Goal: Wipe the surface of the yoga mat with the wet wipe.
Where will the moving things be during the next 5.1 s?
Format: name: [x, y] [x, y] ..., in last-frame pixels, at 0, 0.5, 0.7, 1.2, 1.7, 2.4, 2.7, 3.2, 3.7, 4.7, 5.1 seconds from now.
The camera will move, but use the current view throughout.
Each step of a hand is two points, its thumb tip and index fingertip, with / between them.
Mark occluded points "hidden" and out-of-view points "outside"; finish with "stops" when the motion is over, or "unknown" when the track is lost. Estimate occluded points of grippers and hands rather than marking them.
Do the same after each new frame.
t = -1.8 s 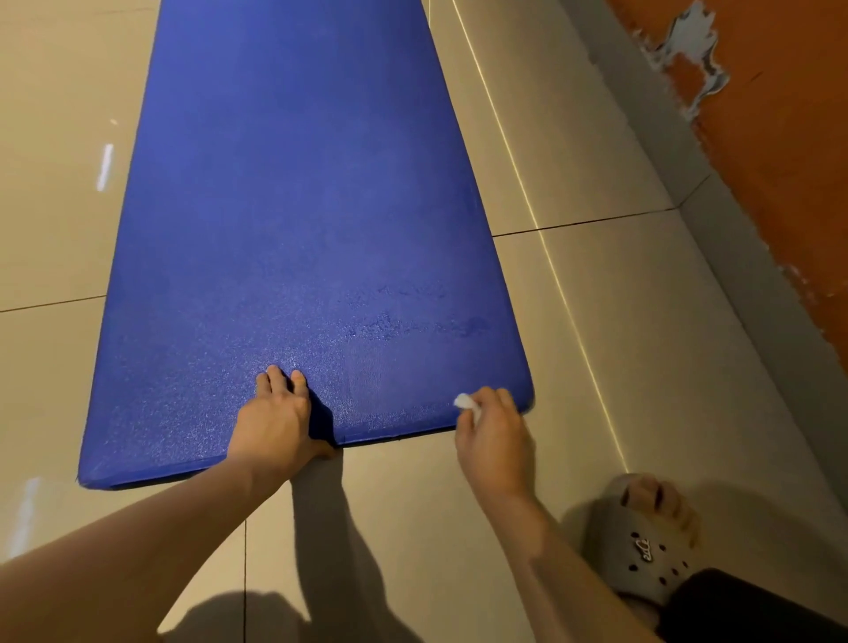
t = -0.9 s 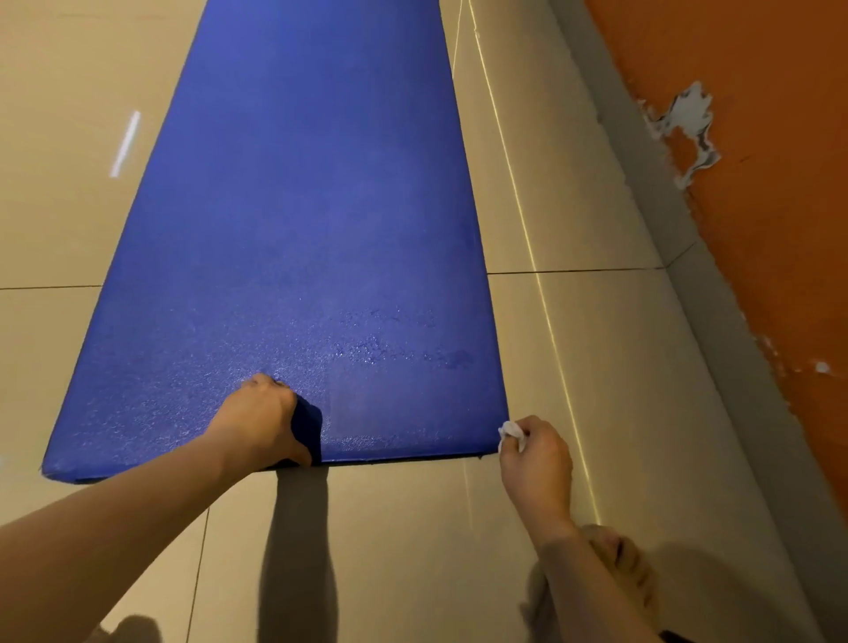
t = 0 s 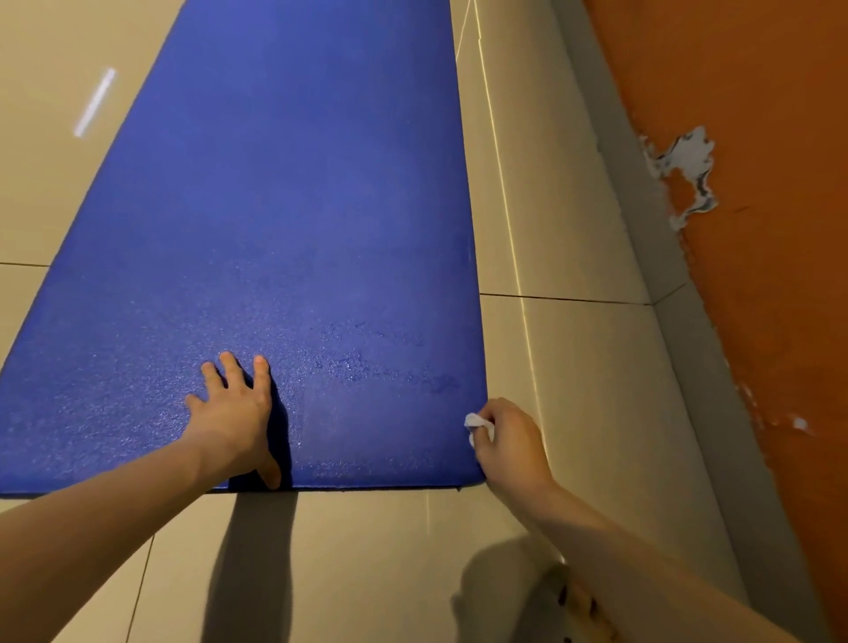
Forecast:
white wet wipe: [480, 424] [475, 386] [468, 413] [447, 453] [429, 371] [428, 336] [394, 455] [405, 451] [375, 429] [400, 431] [308, 415]
right hand: [470, 423]/[473, 430] [470, 383]/[475, 395] [470, 413]/[470, 422] [448, 452]/[444, 458] [432, 372]/[433, 377] [435, 330]/[437, 336] [400, 470]/[401, 460] [407, 449]/[413, 453] [331, 443]/[328, 445] [403, 436]/[408, 426] [302, 424]/[302, 414]

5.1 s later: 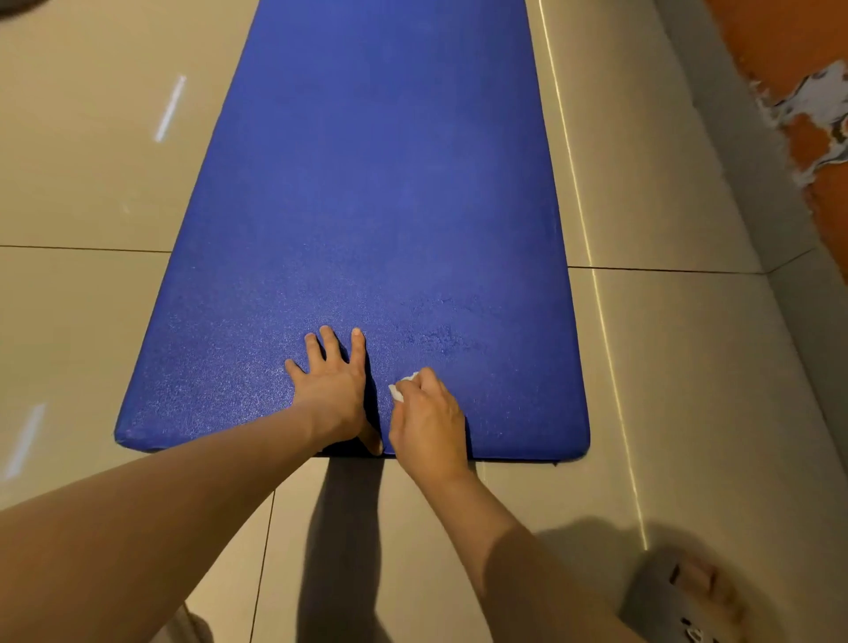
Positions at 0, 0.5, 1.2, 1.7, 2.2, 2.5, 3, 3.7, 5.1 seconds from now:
white wet wipe: [403, 387] [462, 372] [485, 361] [473, 359] [399, 326] [460, 335] [399, 328] [416, 300] [547, 297]
right hand: [399, 395]/[397, 386] [453, 390]/[459, 381] [485, 386]/[492, 374] [503, 358]/[519, 334] [370, 378]/[376, 334] [453, 383]/[455, 344] [374, 375]/[391, 323] [399, 339]/[408, 292] [503, 311]/[555, 290]

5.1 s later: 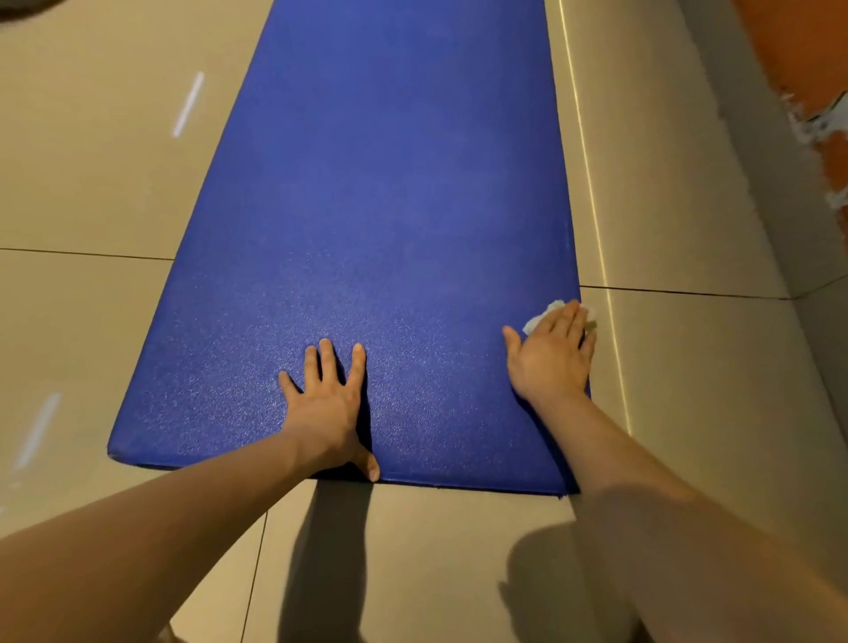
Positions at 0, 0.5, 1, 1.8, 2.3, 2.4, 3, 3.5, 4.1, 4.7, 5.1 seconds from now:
blue yoga mat: [387, 206] [387, 206] [387, 206] [422, 150] [437, 28] [433, 0] [229, 131] [127, 202] [136, 213] [168, 190] [170, 208]
white wet wipe: [556, 318] [521, 427] [567, 391] [606, 342] [581, 262] [564, 229] [361, 302] [293, 353] [238, 405] [223, 371] [239, 319]
left hand: [384, 470]/[355, 343] [365, 431]/[349, 351] [361, 436]/[326, 411] [329, 389]/[311, 422] outside/[38, 51] outside outside outside outside [113, 472]/[72, 481] [238, 465]/[107, 464]
right hand: [510, 331]/[566, 310] [526, 419]/[535, 415] [546, 409]/[548, 379] [604, 348]/[600, 367] [568, 254]/[547, 285] [552, 222]/[529, 262] [341, 311]/[354, 330] [269, 375]/[276, 377] [197, 430]/[207, 443] [198, 378]/[249, 379] [234, 324]/[242, 305]

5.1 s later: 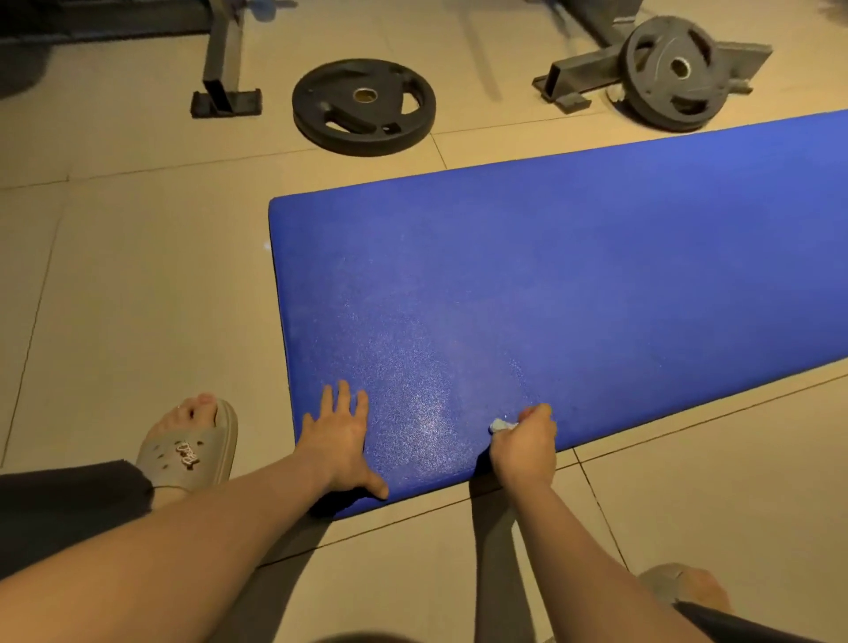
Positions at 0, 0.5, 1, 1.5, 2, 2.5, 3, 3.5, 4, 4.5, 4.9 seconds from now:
white wet wipe: [504, 426] [462, 433] [350, 487] [497, 444] [429, 471] [544, 438] [596, 415] [535, 426] [537, 408] [564, 399] [588, 394]
left hand: [391, 494]/[361, 387] [361, 465]/[363, 385] [336, 483]/[366, 388] [335, 482]/[366, 384] [425, 474]/[384, 374] [441, 492]/[403, 384] [434, 480]/[399, 385] [432, 480]/[399, 383] [437, 479]/[402, 382] stops
right hand: [499, 425]/[517, 421] [470, 440]/[465, 432] [360, 497]/[351, 493] [497, 443]/[502, 435] [440, 466]/[436, 463] [547, 434]/[545, 437] [596, 417]/[602, 413] [540, 428]/[541, 427] [542, 411]/[540, 407] [532, 433]/[532, 413] [568, 423]/[581, 403]

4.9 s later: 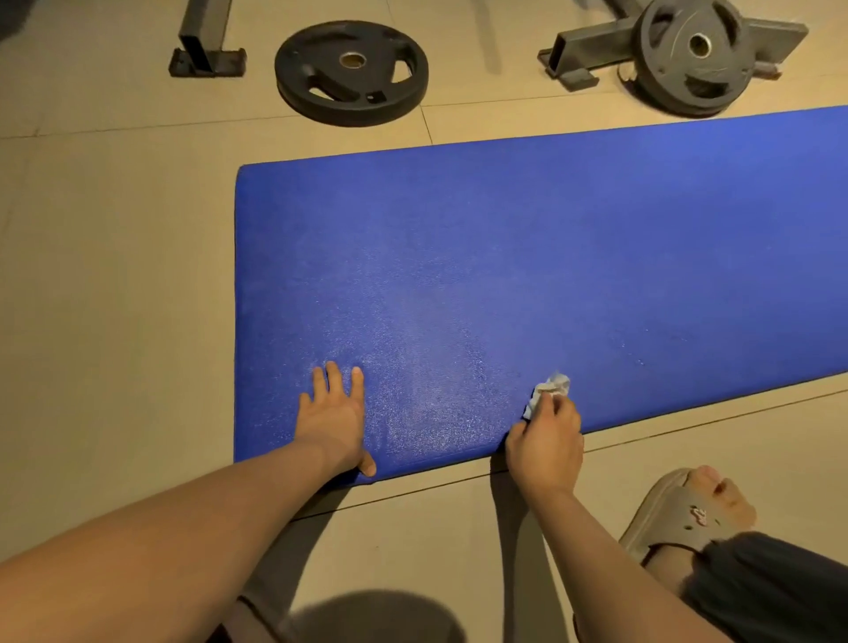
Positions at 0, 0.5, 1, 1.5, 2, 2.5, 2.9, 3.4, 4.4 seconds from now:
white wet wipe: [547, 394] [435, 389] [525, 373] [459, 373] [463, 360] [537, 338] [429, 350] [411, 346] [399, 333]
left hand: [379, 467]/[354, 365] [376, 465]/[353, 363] [378, 467]/[355, 363] [378, 466]/[355, 362] [378, 467]/[354, 361] [377, 466]/[356, 359] [379, 468]/[354, 359] [381, 469]/[354, 359] [383, 433]/[341, 321]
right hand: [522, 422]/[539, 403] [426, 428]/[428, 400] [521, 404]/[548, 387] [434, 426]/[449, 385] [425, 413]/[452, 373] [494, 372]/[524, 355] [418, 401]/[422, 360] [390, 393]/[402, 352] [385, 371]/[393, 329]

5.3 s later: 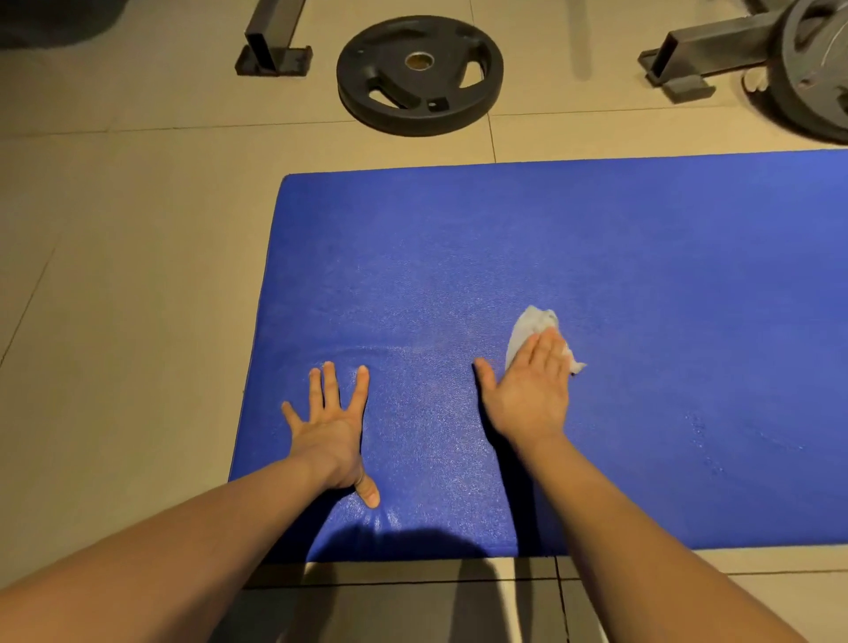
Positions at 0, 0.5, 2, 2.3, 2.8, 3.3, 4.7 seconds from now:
white wet wipe: [539, 341] [521, 331] [528, 359] [554, 369] [576, 340] [565, 329] [660, 372]
left hand: [382, 505]/[359, 365] [381, 504]/[359, 365] [433, 465]/[394, 365] [487, 472]/[452, 362] [486, 473]/[450, 357] [487, 473]/[451, 354] [490, 474]/[455, 350]
right hand: [482, 358]/[540, 338] [483, 358]/[525, 329] [496, 402]/[517, 364] [561, 375]/[557, 362] [608, 335]/[597, 336] [541, 351]/[558, 331] [594, 380]/[639, 364]

